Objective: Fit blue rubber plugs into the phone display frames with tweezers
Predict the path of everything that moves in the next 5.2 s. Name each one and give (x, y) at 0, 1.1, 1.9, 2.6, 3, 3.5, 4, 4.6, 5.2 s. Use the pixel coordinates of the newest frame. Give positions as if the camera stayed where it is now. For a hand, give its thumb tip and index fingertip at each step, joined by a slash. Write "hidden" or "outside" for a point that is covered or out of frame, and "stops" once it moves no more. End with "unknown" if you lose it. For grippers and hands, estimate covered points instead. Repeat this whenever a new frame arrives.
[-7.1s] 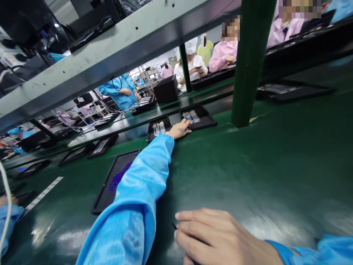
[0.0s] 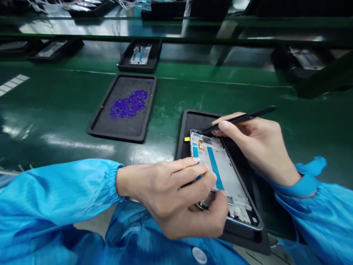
black tweezers: (238, 120) (236, 121) (235, 123) (247, 117) (266, 107) outside (247, 194) (231, 199) (233, 195)
black foam tray: (225, 180) (225, 180) (225, 180) (225, 180) (221, 177) (204, 131) (207, 68) (186, 59) (186, 59)
phone display frame: (222, 178) (218, 176) (222, 177) (216, 172) (213, 168) (196, 125) (205, 66) (187, 56) (187, 56)
black foam tray: (303, 63) (303, 63) (303, 63) (303, 63) (303, 63) (303, 63) (303, 63) (328, 50) (306, 63)
phone display frame: (306, 58) (306, 58) (306, 58) (306, 58) (306, 58) (306, 58) (306, 58) (319, 43) (297, 55)
left hand: (212, 200)/(219, 196) (205, 203)/(215, 198) (210, 204)/(218, 199) (216, 211)/(214, 197) (220, 243)/(204, 213) (192, 167)/(184, 157) (206, 87)/(207, 78) (260, 82)/(267, 71) (256, 83)/(259, 74)
right hand: (218, 121)/(214, 130) (217, 123)/(211, 129) (216, 124)/(210, 126) (227, 118)/(223, 118) (246, 104)/(237, 106) (329, 115)/(299, 108) (239, 196)/(218, 182) (224, 200)/(207, 188) (221, 200)/(211, 184)

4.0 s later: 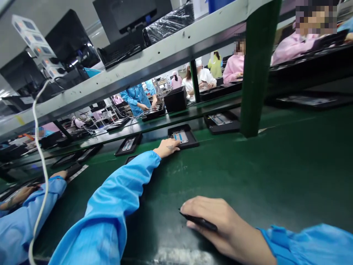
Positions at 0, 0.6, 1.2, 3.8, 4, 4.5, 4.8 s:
black tweezers: (199, 221) (199, 235) (198, 230) (197, 161) (197, 161) (196, 164) (199, 161)
black foam tray: (183, 137) (170, 134) stops
phone display frame: (180, 137) (142, 144) stops
black foam tray: (222, 121) (221, 124) (214, 131) (203, 228) stops
phone display frame: (220, 119) (217, 122) (209, 128) (180, 217) stops
left hand: (179, 151)/(178, 146) (211, 139)/(211, 133) (207, 141)/(206, 136) (142, 179)/(144, 180) (161, 176)/(163, 178) (165, 173)/(170, 177) (165, 174)/(170, 179)
right hand: (190, 222)/(182, 217) (189, 233)/(183, 231) (188, 235)/(184, 225) (186, 163)/(189, 165) (185, 161)/(188, 164) (186, 164)/(187, 165) (188, 163)/(188, 162)

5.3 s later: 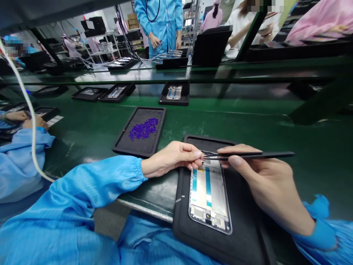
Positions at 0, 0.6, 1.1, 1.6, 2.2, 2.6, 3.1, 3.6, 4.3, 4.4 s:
black tweezers: (248, 155) (243, 155) (243, 153) (247, 141) (226, 139) (226, 144) (226, 146) stops
phone display frame: (210, 193) (210, 193) (210, 193) (213, 190) (204, 185) (206, 188) stops
blue rubber plug: (202, 157) (202, 160) (203, 159) (214, 149) (201, 151) (197, 154) stops
left hand: (209, 153)/(203, 159) (212, 156)/(202, 163) (212, 157)/(203, 163) (217, 218)/(207, 207) (206, 220)/(218, 225) (211, 221)/(213, 216) (212, 223)/(219, 225) (213, 222)/(219, 213) (211, 219)/(218, 214) (211, 219)/(218, 214)
right hand: (228, 154)/(221, 153) (223, 154)/(215, 157) (223, 153)/(215, 156) (238, 136)/(230, 143) (213, 140)/(212, 143) (210, 145)/(209, 149) (210, 146)/(208, 148) stops

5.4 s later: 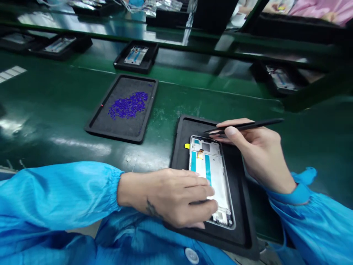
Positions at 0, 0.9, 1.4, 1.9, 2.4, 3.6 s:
black tweezers: (244, 127) (315, 130) (251, 219) (218, 195) hidden (256, 105)
black foam tray: (214, 184) (202, 170) (200, 87) (198, 68) (183, 64) (183, 64)
phone display frame: (211, 180) (187, 152) (191, 83) (195, 64) (183, 62) (183, 62)
black foam tray: (279, 79) (279, 79) (279, 79) (279, 79) (286, 74) (217, 193)
phone display frame: (281, 78) (281, 78) (281, 78) (281, 78) (285, 70) (197, 173)
left hand: (216, 230)/(212, 204) (191, 218)/(179, 202) (201, 103)/(198, 98) (219, 81)/(222, 72) (278, 99)/(282, 89) (189, 206)/(183, 200)
right hand: (223, 126)/(218, 127) (290, 124)/(266, 120) (249, 210)/(228, 198) (220, 205)/(207, 192) (214, 202)/(212, 198) (238, 106)/(228, 107)

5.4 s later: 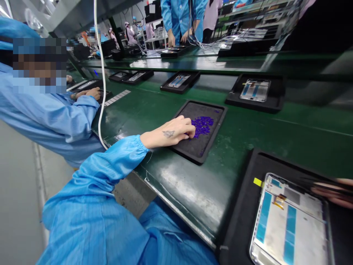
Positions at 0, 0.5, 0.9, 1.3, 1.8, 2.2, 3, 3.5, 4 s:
blue rubber plug: hidden hidden (215, 147) (290, 191) (279, 181) (275, 177) (283, 203) (282, 206) (280, 207)
left hand: (188, 135)/(190, 138) (193, 139)/(190, 139) (216, 147)/(211, 150) (305, 194)/(289, 196) (289, 181)/(279, 188) (281, 175)/(277, 184) (308, 209)/(280, 199) (286, 208)/(286, 203) (280, 208)/(286, 207)

